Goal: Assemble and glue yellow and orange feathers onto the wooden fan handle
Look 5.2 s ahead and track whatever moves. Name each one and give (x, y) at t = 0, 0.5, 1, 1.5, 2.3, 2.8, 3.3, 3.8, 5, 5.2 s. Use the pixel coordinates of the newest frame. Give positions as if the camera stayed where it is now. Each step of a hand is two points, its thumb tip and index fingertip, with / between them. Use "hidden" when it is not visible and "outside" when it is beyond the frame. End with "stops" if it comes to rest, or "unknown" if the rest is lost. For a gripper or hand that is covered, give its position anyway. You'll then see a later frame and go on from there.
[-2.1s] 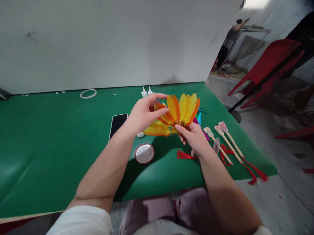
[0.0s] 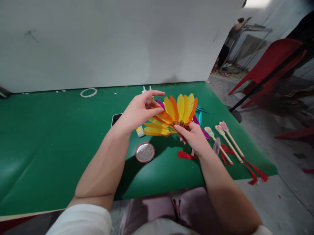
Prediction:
left hand: (164, 109)/(166, 95) (163, 104)/(166, 94) (164, 106)/(165, 93) (164, 105)/(165, 95) (167, 108)/(168, 95) (166, 109)/(169, 97) (166, 110)/(168, 96) (166, 110)/(167, 95) (164, 103)/(164, 104) (164, 103)/(163, 105)

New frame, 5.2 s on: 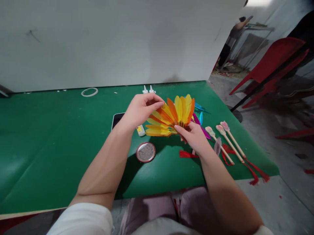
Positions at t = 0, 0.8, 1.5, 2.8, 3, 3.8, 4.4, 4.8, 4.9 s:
yellow and orange feather fan with wooden handle: (175, 120) (174, 121) (175, 122) (171, 124) (171, 124) (166, 130) stops
left hand: (165, 103)/(164, 104) (171, 117)/(174, 97) (172, 117)/(176, 100) (172, 111)/(173, 97) (172, 111)/(173, 98) (170, 112)/(175, 102) (167, 111)/(171, 98) (169, 109)/(173, 97) (168, 106)/(171, 95)
right hand: (175, 125)/(178, 130) (174, 127)/(174, 127) (174, 128)/(173, 124) (171, 129)/(171, 127) (170, 130)/(170, 128) (167, 135)/(168, 135) stops

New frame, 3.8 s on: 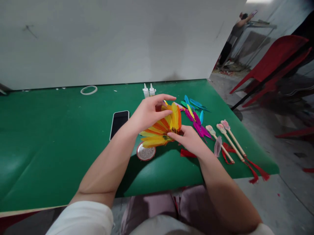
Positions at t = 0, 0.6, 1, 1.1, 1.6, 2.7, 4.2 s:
yellow and orange feather fan with wooden handle: (166, 129) (166, 129) (166, 129) (166, 129) (167, 128) (174, 121) (182, 106)
left hand: (172, 111)/(176, 100) (168, 109)/(172, 96) (170, 107)/(174, 95) (170, 105)/(172, 93) (169, 110)/(172, 95) (170, 107)/(172, 94) (163, 102)/(162, 83)
right hand: (168, 134)/(168, 134) (168, 134)/(169, 136) (168, 134)/(169, 137) (168, 134)/(169, 135) (170, 132)/(169, 132) (174, 126)/(172, 125) (192, 121)/(186, 108)

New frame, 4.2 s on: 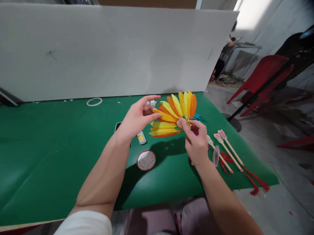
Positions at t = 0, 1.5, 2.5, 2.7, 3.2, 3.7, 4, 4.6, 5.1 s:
yellow and orange feather fan with wooden handle: (179, 117) (179, 117) (190, 116) (183, 117) (183, 123) (186, 125) stops
left hand: (162, 115)/(161, 98) (162, 112)/(161, 97) (175, 117)/(175, 109) (184, 124)/(185, 122) (185, 127)/(184, 125) (186, 130)/(185, 129) (186, 132)/(185, 131) (185, 136)/(182, 136) (185, 133)/(182, 134)
right hand: (189, 132)/(182, 120) (189, 132)/(181, 120) (185, 127)/(186, 125) (177, 131)/(176, 127) (224, 121)/(216, 120) (209, 125)/(209, 126) (209, 125)/(207, 124) (201, 126)/(203, 123) (202, 124)/(205, 122)

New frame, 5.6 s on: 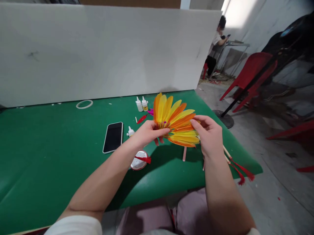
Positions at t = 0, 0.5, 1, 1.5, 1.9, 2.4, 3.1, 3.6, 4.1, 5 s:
yellow and orange feather fan with wooden handle: (170, 124) (170, 123) (171, 126) (171, 128) (172, 127) (173, 127) (173, 128) (174, 128) (177, 132) (179, 136)
left hand: (171, 130)/(169, 131) (171, 130)/(168, 132) (169, 134)/(167, 136) (170, 135)/(168, 137) (171, 135)/(168, 136) (173, 135)/(170, 136) (174, 134)/(170, 138) (174, 134)/(171, 137) (175, 137)/(172, 141) (177, 142)/(174, 146)
right hand: (192, 120)/(192, 118) (193, 121)/(193, 117) (193, 129)/(193, 125) (193, 129)/(194, 122) (194, 128)/(195, 120) (193, 124)/(196, 113) (191, 125)/(196, 111) (192, 125)/(194, 112) (189, 127)/(192, 112) (190, 126)/(191, 112)

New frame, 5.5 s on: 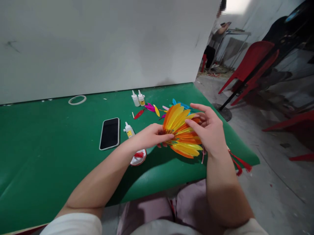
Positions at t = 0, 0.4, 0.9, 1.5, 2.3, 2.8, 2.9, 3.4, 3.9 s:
yellow and orange feather fan with wooden handle: (179, 132) (164, 110) (170, 114) (172, 116) (171, 117) (159, 131) (156, 129) (151, 124) (152, 125)
left hand: (175, 136)/(174, 140) (164, 114)/(162, 108) (142, 100)/(145, 96) (157, 118)/(157, 113) (159, 119)/(159, 117) (140, 105)/(144, 101) (143, 106)/(147, 100) (149, 115)/(147, 93) (149, 116)/(149, 97)
right hand: (187, 120)/(191, 105) (218, 110)/(221, 101) (168, 122)/(168, 124) (169, 124)/(168, 123) (169, 124)/(167, 125) (173, 130)/(166, 122) (173, 131)/(164, 122) (166, 136)/(166, 125) (164, 137)/(166, 133)

